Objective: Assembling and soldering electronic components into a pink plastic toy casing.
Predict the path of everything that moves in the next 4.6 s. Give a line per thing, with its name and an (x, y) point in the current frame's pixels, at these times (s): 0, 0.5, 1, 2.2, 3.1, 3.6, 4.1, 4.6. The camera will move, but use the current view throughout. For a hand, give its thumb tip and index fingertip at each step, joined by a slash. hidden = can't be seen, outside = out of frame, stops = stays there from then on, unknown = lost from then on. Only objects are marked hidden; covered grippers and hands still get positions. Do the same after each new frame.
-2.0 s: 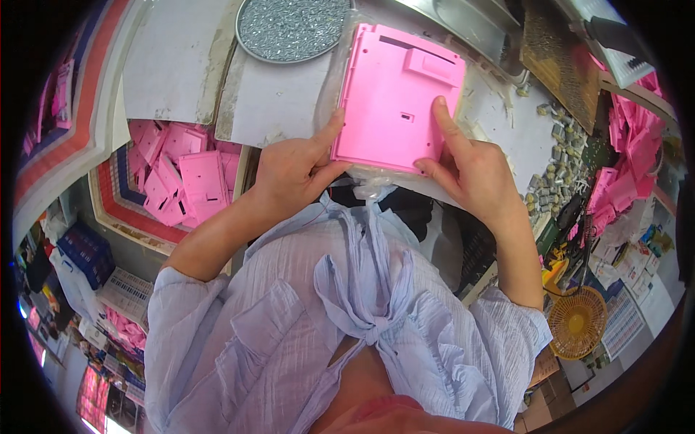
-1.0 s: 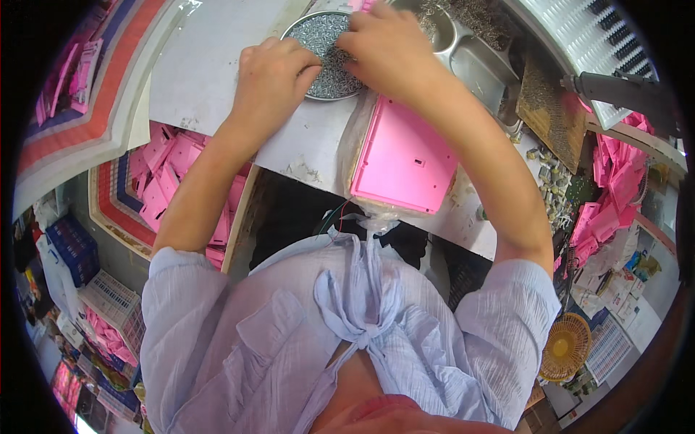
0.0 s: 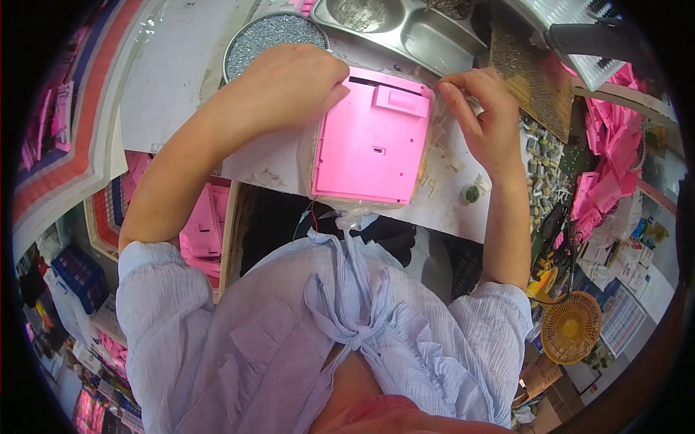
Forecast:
left hand: (339, 89)/(320, 84) (337, 88)/(322, 84) (396, 166)/(370, 176) (390, 161)/(395, 165) (252, 54)/(241, 55) (382, 168)/(393, 158) (350, 142)/(359, 120) (265, 69)/(261, 64)
right hand: (443, 89)/(445, 87) (450, 95)/(454, 93) (404, 172)/(417, 163) (425, 130)/(424, 111) (411, 143)/(415, 137) (439, 157)/(444, 142) (489, 139)/(498, 128) unknown

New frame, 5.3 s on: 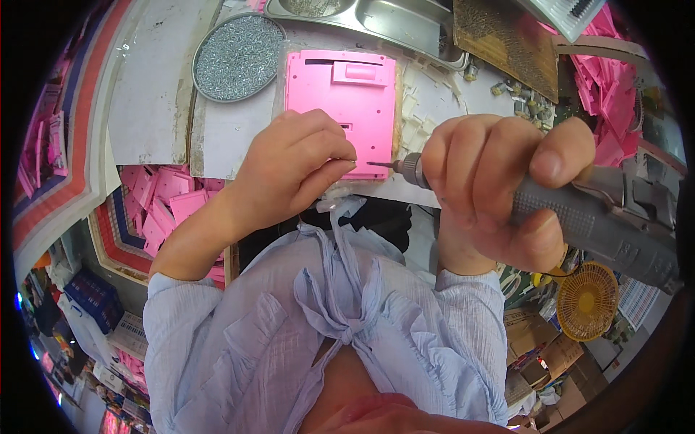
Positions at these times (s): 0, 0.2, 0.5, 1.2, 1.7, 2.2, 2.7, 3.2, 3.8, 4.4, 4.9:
gray electric screwdriver: (559, 214) (570, 219) (570, 225) (508, 236) (478, 252) (496, 191) (492, 135) (493, 29) outside outside outside
left hand: (342, 164)/(345, 156) (348, 174)/(347, 166) (349, 174)/(346, 169) (343, 151)/(338, 139) (343, 148)/(352, 131) (345, 151)/(352, 134) (344, 158)/(348, 144) (344, 159)/(345, 148) (322, 133)/(321, 120) (241, 68)/(235, 64) (270, 80)/(256, 83)
right hand: (550, 247)/(563, 159) (556, 265)/(571, 191) (556, 262)/(570, 194) (429, 225)/(442, 193) (395, 227)/(416, 208) (388, 182)/(415, 163) (382, 130)/(416, 115) (397, 27)/(418, 26) (414, 109)/(384, 28) outside (281, 14)/(302, 5)

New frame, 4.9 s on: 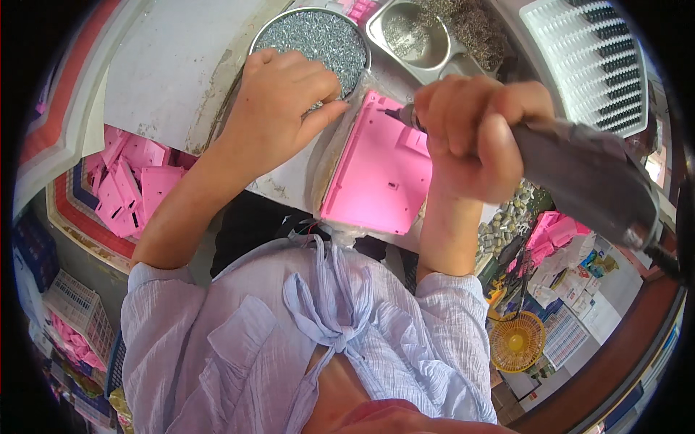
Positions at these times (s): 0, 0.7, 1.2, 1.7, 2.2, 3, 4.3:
closed pink plastic toy casing: (380, 166) (380, 166) (380, 166) (380, 166) (388, 155) (374, 155) (382, 140)
gray electric screwdriver: (559, 171) (546, 223) (489, 248) (511, 286) (442, 306) (540, 241) (554, 297)
left hand: (341, 106)/(324, 101) (354, 146)/(352, 137) (311, 71)/(302, 65) (336, 193)/(334, 186) (302, 184)/(351, 173) (371, 190)/(397, 184) (366, 138)/(378, 98)
right hand: (445, 94)/(465, 100) (493, 225)/(495, 162) (356, 223)/(387, 200) (442, 302)/(450, 244) (339, 280)/(363, 259) (505, 204)/(516, 188) (551, 303)/(563, 277)

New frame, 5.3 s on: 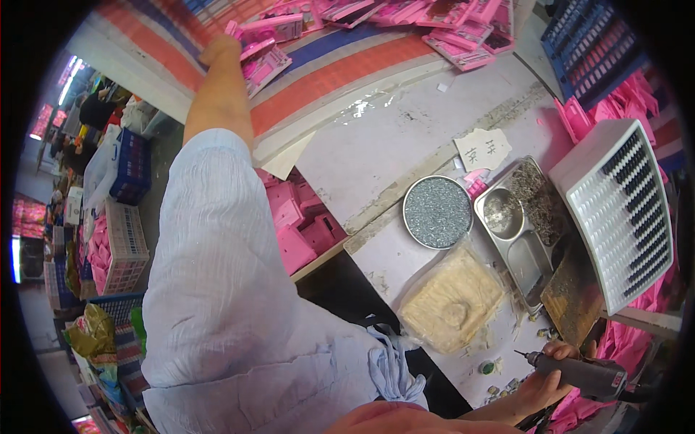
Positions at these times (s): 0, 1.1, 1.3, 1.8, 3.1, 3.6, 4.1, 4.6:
gray electric screwdriver: (576, 374) (614, 301) stops
open pink casing with circuit board: hidden (487, 323) (482, 314) (494, 323) (508, 316) (498, 318) (484, 309) (473, 309)
left hand: (232, 38)/(219, 41) (406, 307)/(430, 309) (409, 320)/(430, 316) (428, 340)/(446, 332) (386, 309)/(393, 301) (388, 309)/(396, 304) (392, 315)/(399, 309) (396, 314)/(403, 307)
right hand: (558, 371)/(591, 339) (475, 320)/(465, 314) (470, 320)/(472, 320) (434, 397)/(440, 390) (487, 408)/(442, 336) (522, 420)/(418, 372) (590, 180)/(599, 168) (613, 170)/(612, 167)

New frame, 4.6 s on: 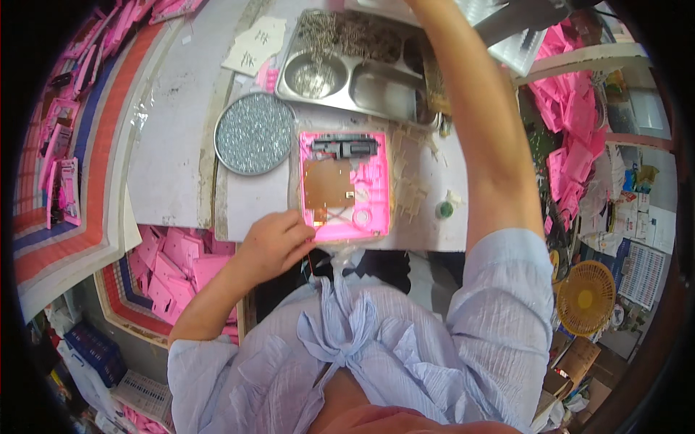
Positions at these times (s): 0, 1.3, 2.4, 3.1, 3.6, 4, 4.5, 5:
white plastic latch piece: hidden (422, 185) (453, 188) (437, 148) (452, 152) (463, 156) stops
left hand: (310, 246)/(308, 236) (304, 244)/(306, 233) (346, 54)/(345, 51) (314, 53)/(320, 45) (375, 77)/(375, 71) (406, 107)/(404, 94) (401, 101)/(399, 92) (387, 95)/(387, 85)
right hand: outside (427, 190)/(422, 179) (457, 198)/(458, 184) (442, 159)/(442, 141) (450, 136)/(450, 129) (494, 211)/(359, 259) (507, 226)/(385, 292) (513, 216)/(388, 298)

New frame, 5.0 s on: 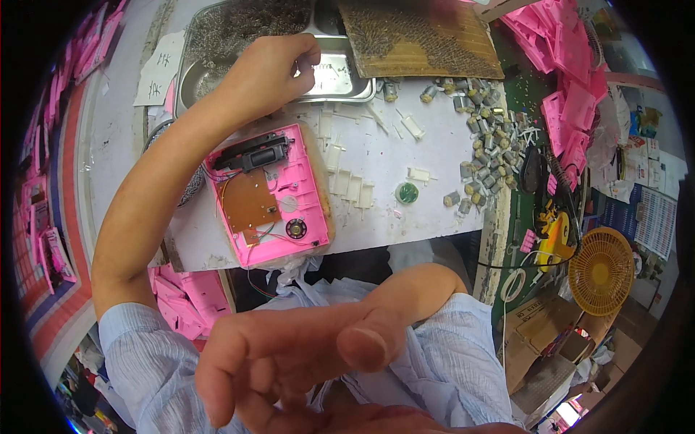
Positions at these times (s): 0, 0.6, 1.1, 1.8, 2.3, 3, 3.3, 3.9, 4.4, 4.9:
white plastic latch piece: (412, 127) (412, 127) (412, 127) (412, 127) (293, 256) (370, 213) (369, 215) (357, 212) (306, 214) (283, 213)
small metal spring: hidden hidden hidden hidden (294, 224) hidden hidden hidden (275, 205) (278, 205)
left hand: (306, 73)/(307, 60) (249, 65)/(239, 68) (308, 81)/(305, 74) (299, 67)/(298, 56) (261, 223)/(260, 213) (295, 213)/(299, 202) (294, 220)/(297, 205) (291, 212)/(291, 205) (266, 213)/(264, 204) (269, 209)/(264, 201)
right hand: (382, 325)/(200, 408) (320, 381)/(188, 425) (378, 320)/(213, 406) (424, 136)/(427, 121) (333, 241)/(323, 216) (388, 218)/(374, 192) (388, 221)/(376, 194) (371, 217)/(368, 189) (337, 205)/(333, 187) (319, 206)/(308, 188)

